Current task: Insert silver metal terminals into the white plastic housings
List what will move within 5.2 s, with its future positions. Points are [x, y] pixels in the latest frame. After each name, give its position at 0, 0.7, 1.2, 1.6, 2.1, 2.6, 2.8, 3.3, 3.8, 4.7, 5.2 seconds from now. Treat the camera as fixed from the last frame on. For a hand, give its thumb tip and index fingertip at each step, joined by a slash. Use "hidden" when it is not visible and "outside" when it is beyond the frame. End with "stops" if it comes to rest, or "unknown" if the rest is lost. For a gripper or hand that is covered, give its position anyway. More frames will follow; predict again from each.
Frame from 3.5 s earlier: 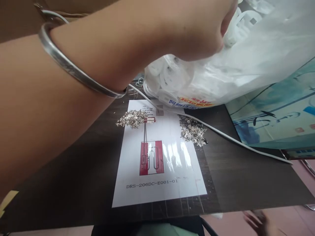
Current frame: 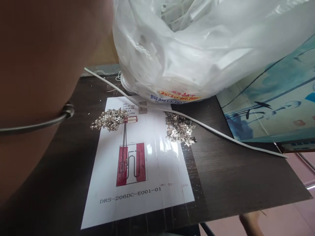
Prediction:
round white plastic housing: hidden [136, 139] [127, 161] [127, 161] [123, 156] [122, 156] [122, 157] [121, 156] [103, 130] [95, 128] [106, 131]
thin wooden stick: hidden hidden hidden [127, 106] [128, 110] [127, 110] [127, 113] [127, 111] [137, 102] [143, 112] [141, 112]
silver metal terminal: hidden hidden hidden hidden hidden hidden hidden hidden [103, 106] [111, 116] [107, 119]

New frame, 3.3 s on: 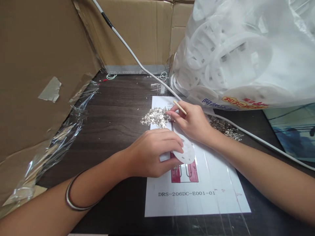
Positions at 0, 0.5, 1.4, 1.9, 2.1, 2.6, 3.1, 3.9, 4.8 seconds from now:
round white plastic housing: [184, 149] [171, 123] [170, 120] [169, 125] [169, 125] [169, 129] [172, 131] [171, 129] [173, 135]
thin wooden stick: [181, 108] [222, 100] [219, 111] [219, 111] [216, 111] [210, 115] [204, 120] [206, 117] [212, 121]
silver metal terminal: hidden [177, 101] [178, 111] [176, 114] [176, 114] [175, 117] [174, 122] [178, 120] [181, 124]
left hand: [182, 157]/[183, 156] [180, 138]/[175, 128] [174, 136]/[176, 108] [180, 140]/[174, 114] [180, 141]/[174, 119] [180, 145]/[173, 118] [189, 151]/[176, 119] [189, 151]/[177, 116] [189, 164]/[181, 120]
right hand: [168, 112]/[172, 116] [181, 102]/[186, 102] [181, 114]/[182, 117] [180, 115]/[183, 117] [179, 115]/[180, 117] [178, 116]/[181, 121] [175, 122]/[180, 126] [182, 117]/[186, 131] [184, 123]/[191, 136]

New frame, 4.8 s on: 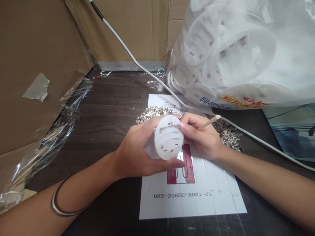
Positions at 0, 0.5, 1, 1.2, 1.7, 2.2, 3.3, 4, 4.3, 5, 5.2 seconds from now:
round white plastic housing: [168, 137] [168, 139] [169, 137] [169, 137] [168, 139] [168, 140] [166, 133] [167, 135] [167, 135] [167, 134] [165, 131]
thin wooden stick: [209, 122] [213, 122] [214, 120] [214, 119] [215, 121] [214, 120] [210, 117] [205, 118] [204, 119] [203, 117] [212, 109]
silver metal terminal: [176, 125] [177, 127] [179, 126] [181, 126] [180, 128] [178, 129] [170, 122] [172, 123] [172, 124] [171, 123] [169, 121]
left hand: [185, 167]/[176, 120] [185, 171]/[178, 123] [184, 167]/[177, 122] [183, 167]/[179, 122] [183, 170]/[184, 124] [183, 170]/[180, 131] [181, 153]/[174, 109] [182, 154]/[175, 112] [182, 155]/[174, 112] [181, 152]/[173, 111] [181, 150]/[170, 109]
right hand: [180, 124]/[187, 138] [179, 127]/[188, 139] [182, 127]/[189, 138] [184, 125]/[192, 138] [181, 129]/[191, 139] [179, 130]/[187, 139] [220, 129]/[222, 132] [213, 124]/[221, 132] [212, 126]/[217, 133] [212, 126]/[214, 130] [195, 121]/[194, 124]

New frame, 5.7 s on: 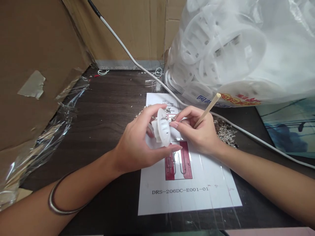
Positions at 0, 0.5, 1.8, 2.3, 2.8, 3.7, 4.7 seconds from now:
round white plastic housing: [162, 128] [163, 128] [162, 125] [163, 128] [162, 129] [163, 134] [163, 132]
thin wooden stick: [207, 111] [204, 113] [205, 116] [206, 117] [204, 117] [202, 123] [199, 121]
silver metal terminal: [166, 117] [167, 118] [166, 116] [167, 119] [168, 120] stops
silver metal terminal: [171, 122] [169, 122] [170, 124] [169, 126] [170, 126] [173, 129] [173, 127]
left hand: [180, 147]/[167, 107] [181, 147]/[168, 108] [180, 144]/[166, 105] [180, 150]/[168, 109] [182, 158]/[168, 109] [181, 163]/[173, 113] [182, 162]/[173, 114]
right hand: [169, 126]/[178, 124] [166, 129]/[172, 124] [170, 126]/[168, 124] [169, 128]/[167, 126] [170, 135]/[174, 125] [172, 126]/[180, 143] [172, 126]/[181, 143]

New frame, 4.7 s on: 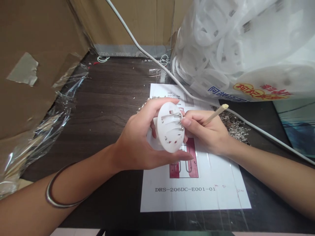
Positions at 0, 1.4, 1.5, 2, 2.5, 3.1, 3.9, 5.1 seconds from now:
round white plastic housing: [170, 127] [172, 127] [171, 127] [171, 127] [167, 129] [163, 125] stops
thin wooden stick: [214, 115] [218, 115] [218, 116] [220, 116] [218, 112] [216, 108] [213, 108] [212, 108]
silver metal terminal: [179, 115] [181, 114] [180, 113] [179, 113] [171, 119] [169, 114] [169, 116] [167, 117]
silver metal terminal: [181, 121] [183, 121] [182, 121] [181, 121] [172, 125] [172, 120] stops
left hand: [190, 162]/[183, 106] [192, 160]/[184, 105] [190, 160]/[182, 104] [192, 158]/[182, 105] [189, 154]/[177, 114] [178, 145]/[178, 113] [177, 144]/[173, 118] [177, 145]/[172, 118]
right hand: [180, 120]/[189, 139] [185, 120]/[192, 136] [185, 120]/[192, 136] [185, 123]/[187, 136] [188, 115]/[189, 118] [183, 111]/[182, 119] [181, 114]/[180, 120] [179, 116]/[180, 122]

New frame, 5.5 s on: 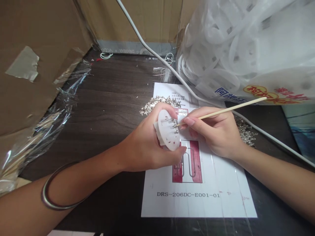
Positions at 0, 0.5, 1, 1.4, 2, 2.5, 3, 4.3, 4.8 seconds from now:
silver metal terminal: [175, 127] [174, 127] [173, 127] [172, 128] [170, 124] stops
left hand: [183, 150]/[176, 120] [182, 152]/[176, 123] [178, 151]/[176, 124] [178, 153]/[176, 125] [178, 148]/[174, 119] stops
right hand: [182, 121]/[182, 125] [181, 123]/[181, 127] [181, 123]/[181, 132] [179, 125]/[178, 132] [182, 124]/[186, 129] [180, 128]/[181, 132] [183, 125]/[186, 129] [179, 129]/[181, 133] [179, 126]/[181, 132]

